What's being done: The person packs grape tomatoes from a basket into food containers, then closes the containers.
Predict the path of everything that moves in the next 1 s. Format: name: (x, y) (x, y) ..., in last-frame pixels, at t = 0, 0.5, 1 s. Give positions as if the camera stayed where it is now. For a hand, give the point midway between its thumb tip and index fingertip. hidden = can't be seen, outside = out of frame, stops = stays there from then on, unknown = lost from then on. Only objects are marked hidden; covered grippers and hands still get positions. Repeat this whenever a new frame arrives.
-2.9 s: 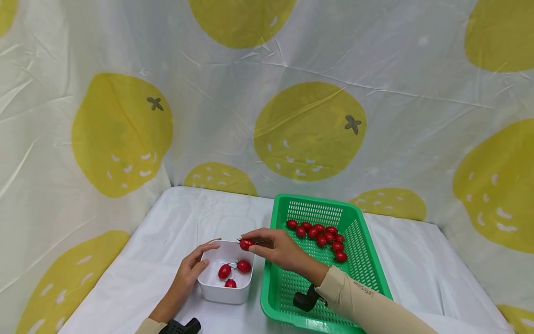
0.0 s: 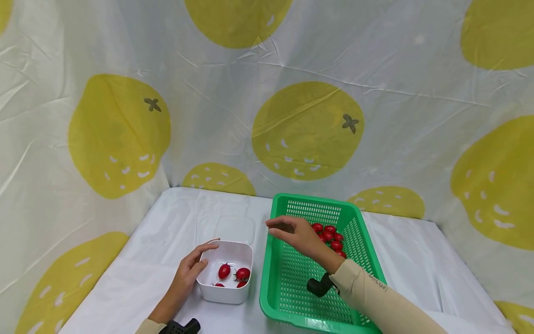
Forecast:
right hand: (275, 230) (290, 221) (297, 220)

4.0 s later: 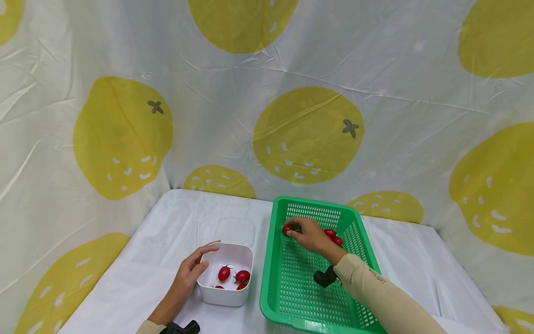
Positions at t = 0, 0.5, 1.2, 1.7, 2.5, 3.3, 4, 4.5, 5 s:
red grape tomato: (287, 230) (281, 224) (258, 230) (243, 240) (233, 256) (221, 269) stops
right hand: (291, 231) (284, 225) (259, 232) (245, 240) (234, 257) (235, 257) (236, 251) (258, 238) (272, 226)

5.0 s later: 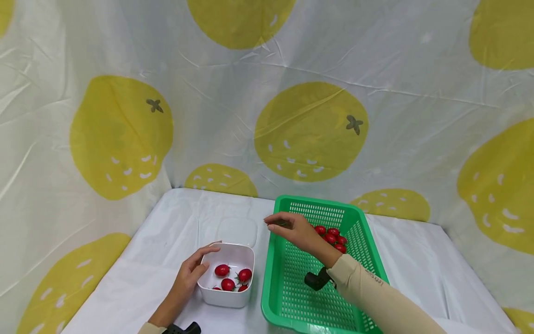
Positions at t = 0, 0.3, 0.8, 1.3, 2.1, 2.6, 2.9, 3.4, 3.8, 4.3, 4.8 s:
red grape tomato: (290, 231) (290, 231) (290, 231) (290, 231) (288, 230) (287, 233) (287, 233) (287, 235) (287, 234) (289, 228) (289, 220)
right hand: (273, 226) (282, 221) (292, 219) (294, 222) (292, 230) (293, 233) (292, 235) (292, 237) (291, 235) (294, 230) (294, 220)

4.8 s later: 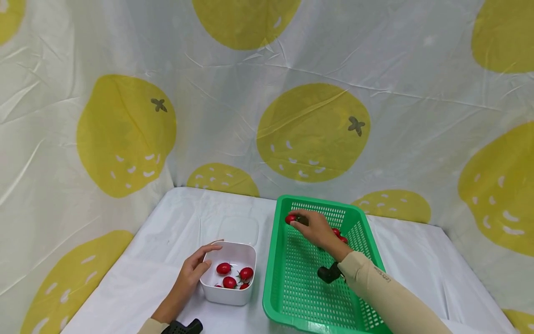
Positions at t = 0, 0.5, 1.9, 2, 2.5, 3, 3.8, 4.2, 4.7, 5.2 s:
red grape tomato: (291, 219) (280, 218) (242, 247) (241, 249) (238, 264) stops
right hand: (296, 220) (284, 219) (246, 248) (245, 249) (246, 251) (246, 250) (246, 248) (248, 240) (265, 231) (287, 221)

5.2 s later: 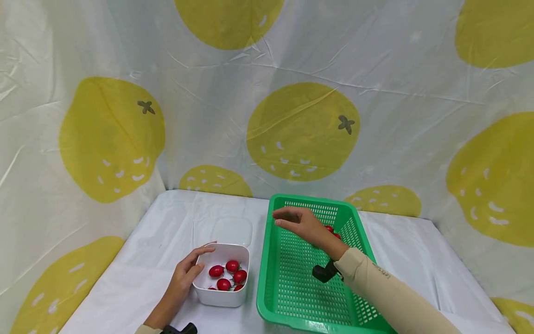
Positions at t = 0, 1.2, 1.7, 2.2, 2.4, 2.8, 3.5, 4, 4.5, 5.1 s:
red grape tomato: (308, 232) (308, 232) (308, 232) (306, 236) (305, 236) (305, 236) (305, 235) (303, 230) (301, 229) (294, 223)
right hand: (281, 220) (309, 217) (311, 225) (310, 233) (310, 235) (309, 237) (308, 235) (305, 232) (305, 230) (298, 222)

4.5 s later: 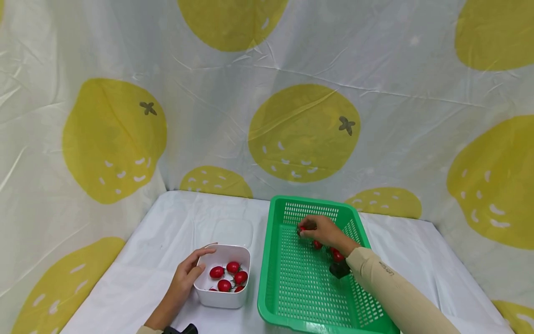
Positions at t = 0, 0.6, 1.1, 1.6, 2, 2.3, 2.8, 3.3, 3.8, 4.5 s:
red grape tomato: (302, 230) (295, 223) (279, 222) (263, 226) (246, 234) (236, 242) (231, 249) (229, 256) (224, 272) (224, 272)
right hand: (305, 231) (299, 223) (284, 223) (270, 225) (252, 234) (241, 242) (235, 250) (232, 256) stops

